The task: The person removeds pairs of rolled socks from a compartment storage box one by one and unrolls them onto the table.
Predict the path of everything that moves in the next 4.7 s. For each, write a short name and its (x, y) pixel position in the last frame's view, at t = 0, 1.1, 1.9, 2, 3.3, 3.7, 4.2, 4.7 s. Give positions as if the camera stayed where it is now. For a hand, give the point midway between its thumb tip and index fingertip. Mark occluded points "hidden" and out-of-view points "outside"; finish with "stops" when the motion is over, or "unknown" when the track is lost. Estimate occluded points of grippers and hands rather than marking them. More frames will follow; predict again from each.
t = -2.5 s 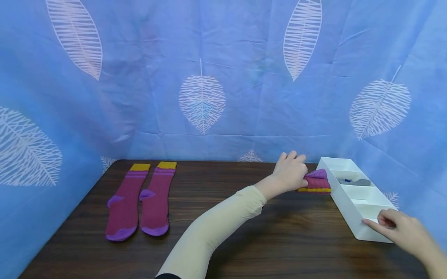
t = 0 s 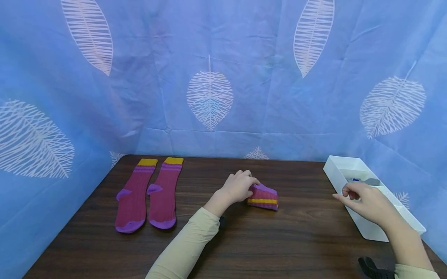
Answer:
magenta sock with yellow toe and purple cuff: (263, 198) (263, 214) (248, 210) (246, 209) (232, 203) (232, 203) (230, 201) (228, 196)
magenta sock with yellow toe and purple cuff: (263, 199) (263, 215) (248, 213) (246, 211) (231, 206) (231, 206) (229, 203) (226, 198)
left hand: (262, 189) (262, 198) (249, 204) (248, 204) (234, 184) (232, 180) (229, 178) (221, 174)
right hand: (345, 198) (278, 211) (261, 228) (259, 230) (249, 240) stops

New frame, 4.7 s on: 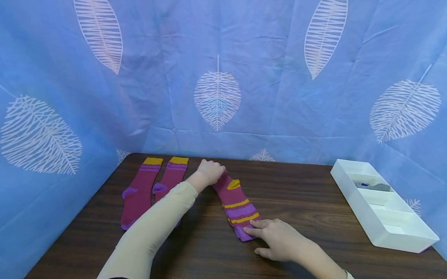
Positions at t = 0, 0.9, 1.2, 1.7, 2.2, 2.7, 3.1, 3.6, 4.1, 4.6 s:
magenta sock with yellow toe and purple cuff: (233, 198) (233, 197) (233, 197) (232, 197) (236, 197) (235, 193) (231, 188) (227, 188) (226, 192) (223, 198)
magenta sock with yellow toe and purple cuff: (232, 200) (233, 196) (232, 198) (233, 197) (237, 197) (234, 195) (231, 191) (227, 191) (227, 195) (226, 199)
left hand: (226, 175) (226, 168) (225, 169) (229, 173) (223, 175) (215, 180) (212, 189) (211, 204) (215, 219) (217, 237)

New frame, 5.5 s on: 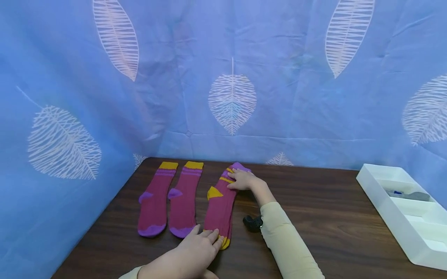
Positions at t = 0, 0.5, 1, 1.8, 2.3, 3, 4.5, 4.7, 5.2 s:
magenta sock with yellow toe and purple cuff: (221, 203) (212, 205) (211, 202) (214, 203) (214, 201) (216, 202) (255, 206) stops
magenta sock with yellow toe and purple cuff: (226, 205) (215, 206) stops
left hand: (228, 261) (229, 259) (229, 259) (227, 261) (227, 263) (234, 263) (264, 266) (266, 269) (262, 268)
right hand: (232, 180) (221, 178) (226, 177) unknown

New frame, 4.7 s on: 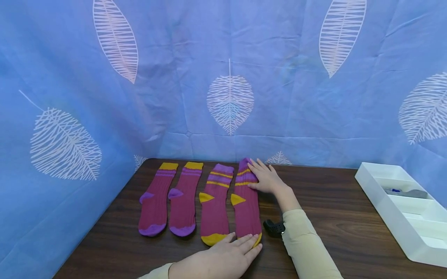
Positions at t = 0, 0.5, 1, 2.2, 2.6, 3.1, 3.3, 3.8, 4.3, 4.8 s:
magenta sock with yellow toe and purple cuff: (246, 203) (247, 205) (247, 206) (255, 201) stops
left hand: (264, 266) (260, 265) (260, 271) (250, 247) (247, 227) (255, 214) (261, 209) (286, 194) (313, 186) (326, 185)

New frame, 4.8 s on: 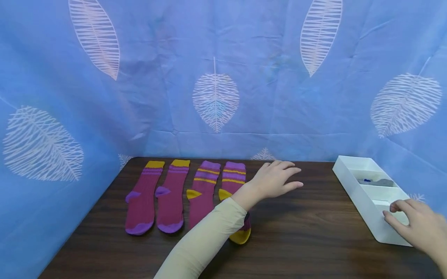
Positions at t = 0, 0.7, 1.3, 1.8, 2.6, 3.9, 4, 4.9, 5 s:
left hand: (306, 178) (328, 173) (352, 174) (367, 179) (374, 185) (360, 184) unknown
right hand: (391, 212) (409, 229) (408, 228) (409, 229) (407, 230) (406, 229) stops

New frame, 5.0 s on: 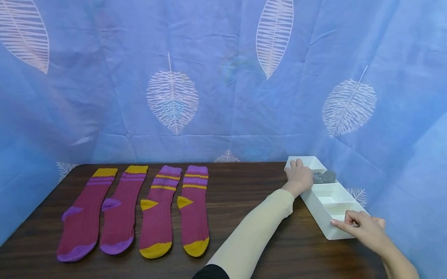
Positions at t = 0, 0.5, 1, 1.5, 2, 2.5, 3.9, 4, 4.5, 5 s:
rolled gray socks: (324, 177) (326, 172) (325, 167) (298, 162) (267, 165) (259, 180) (248, 215) (248, 218) (244, 225) (242, 225)
left hand: (314, 181) (315, 175) (315, 169) (290, 161) (261, 163) (252, 178) (242, 207) (242, 207) (244, 210) (245, 216)
right hand: (348, 224) (346, 223) (345, 222) (346, 221) (345, 220) (346, 220) (279, 192) (275, 196) (259, 208) (253, 213)

